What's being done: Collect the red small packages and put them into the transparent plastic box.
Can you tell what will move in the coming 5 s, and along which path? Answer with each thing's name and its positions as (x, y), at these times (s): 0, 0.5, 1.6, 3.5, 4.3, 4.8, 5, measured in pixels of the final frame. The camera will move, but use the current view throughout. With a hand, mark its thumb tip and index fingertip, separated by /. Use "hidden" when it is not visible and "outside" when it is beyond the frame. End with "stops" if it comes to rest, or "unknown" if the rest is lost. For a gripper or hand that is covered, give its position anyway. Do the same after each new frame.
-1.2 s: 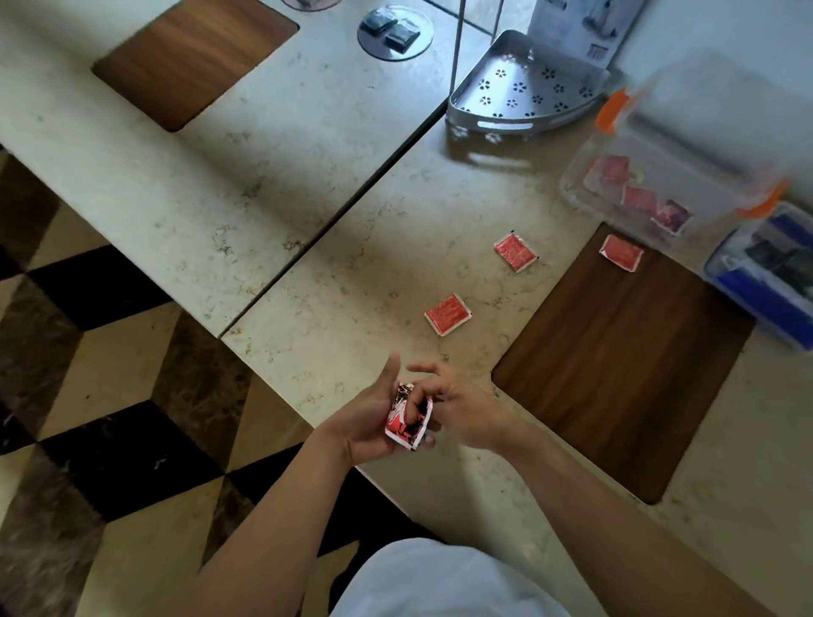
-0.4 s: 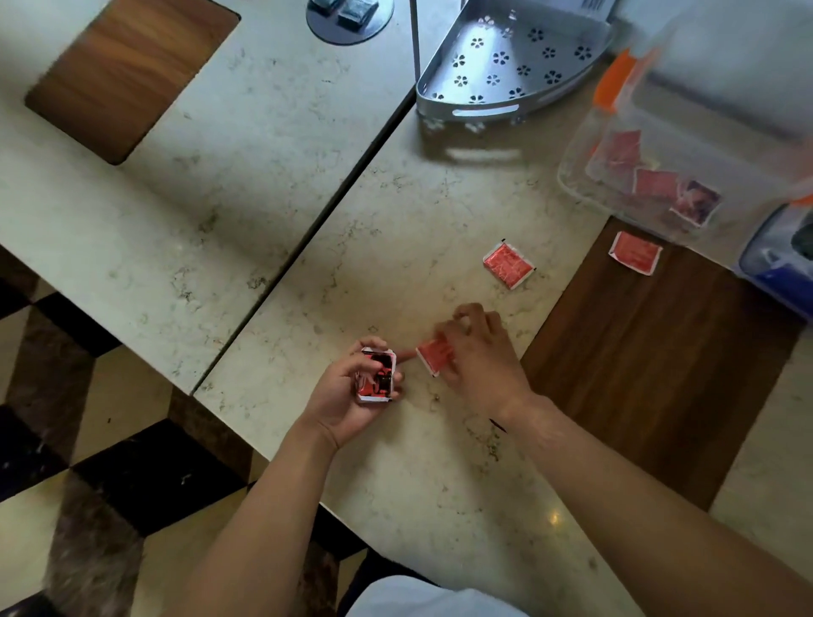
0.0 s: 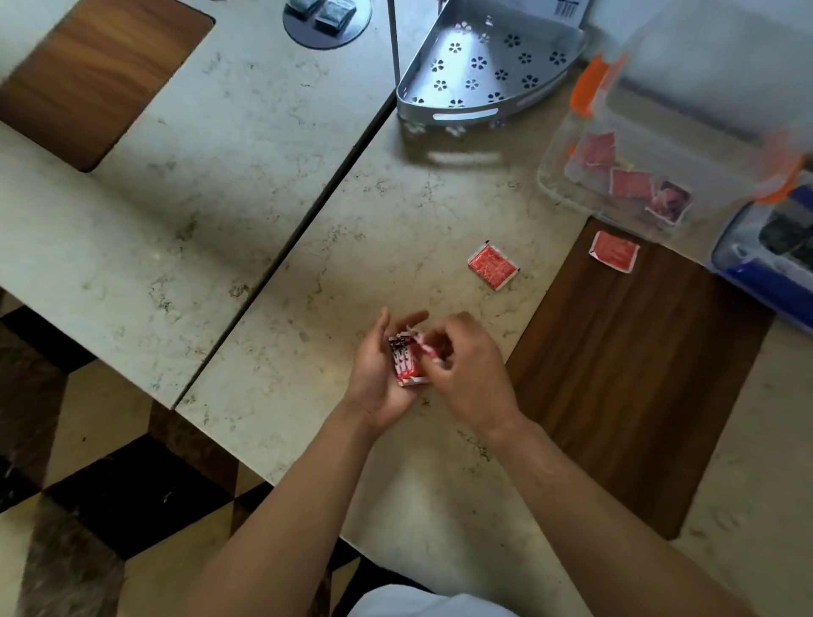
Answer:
stack of red packets: (408, 360) (437, 320) (508, 311) (757, 311) (654, 133) (654, 144) (658, 143)
left hand: (395, 312)/(430, 322) (441, 269)/(452, 288) (543, 309)/(551, 276) (793, 285)/(790, 285) unknown
right hand: (418, 353)/(426, 341) (488, 279)/(501, 254) (613, 267)/(601, 248) outside/(791, 321) (688, 121)/(678, 122) (714, 102)/(704, 120) (794, 67)/(794, 87)

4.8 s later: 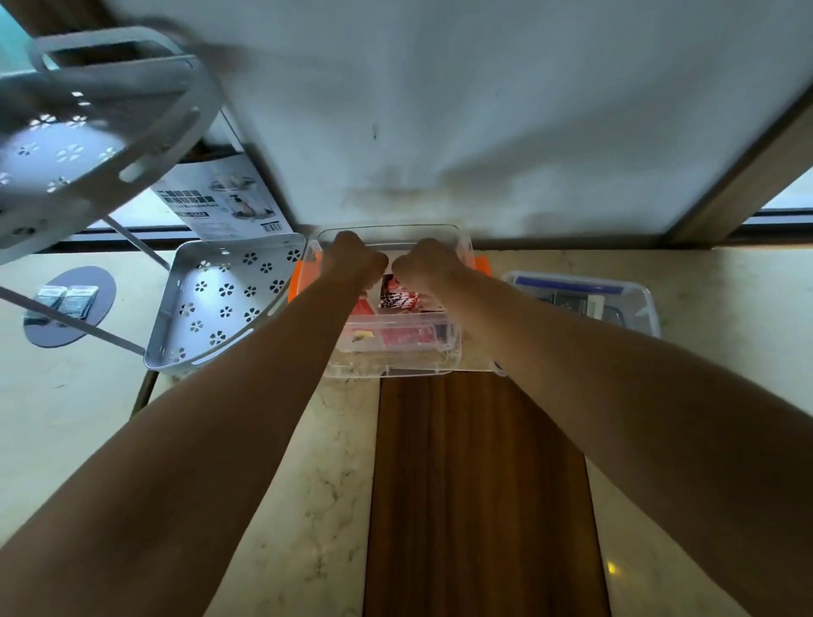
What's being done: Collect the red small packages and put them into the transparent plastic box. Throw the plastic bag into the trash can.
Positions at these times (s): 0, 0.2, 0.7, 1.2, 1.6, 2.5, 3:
left hand: (379, 268)/(370, 270) (383, 263)/(379, 274) (528, 545)/(534, 555) outside outside outside outside
right hand: (405, 263)/(407, 277) (414, 248)/(425, 259) (648, 591)/(630, 586) outside outside outside outside

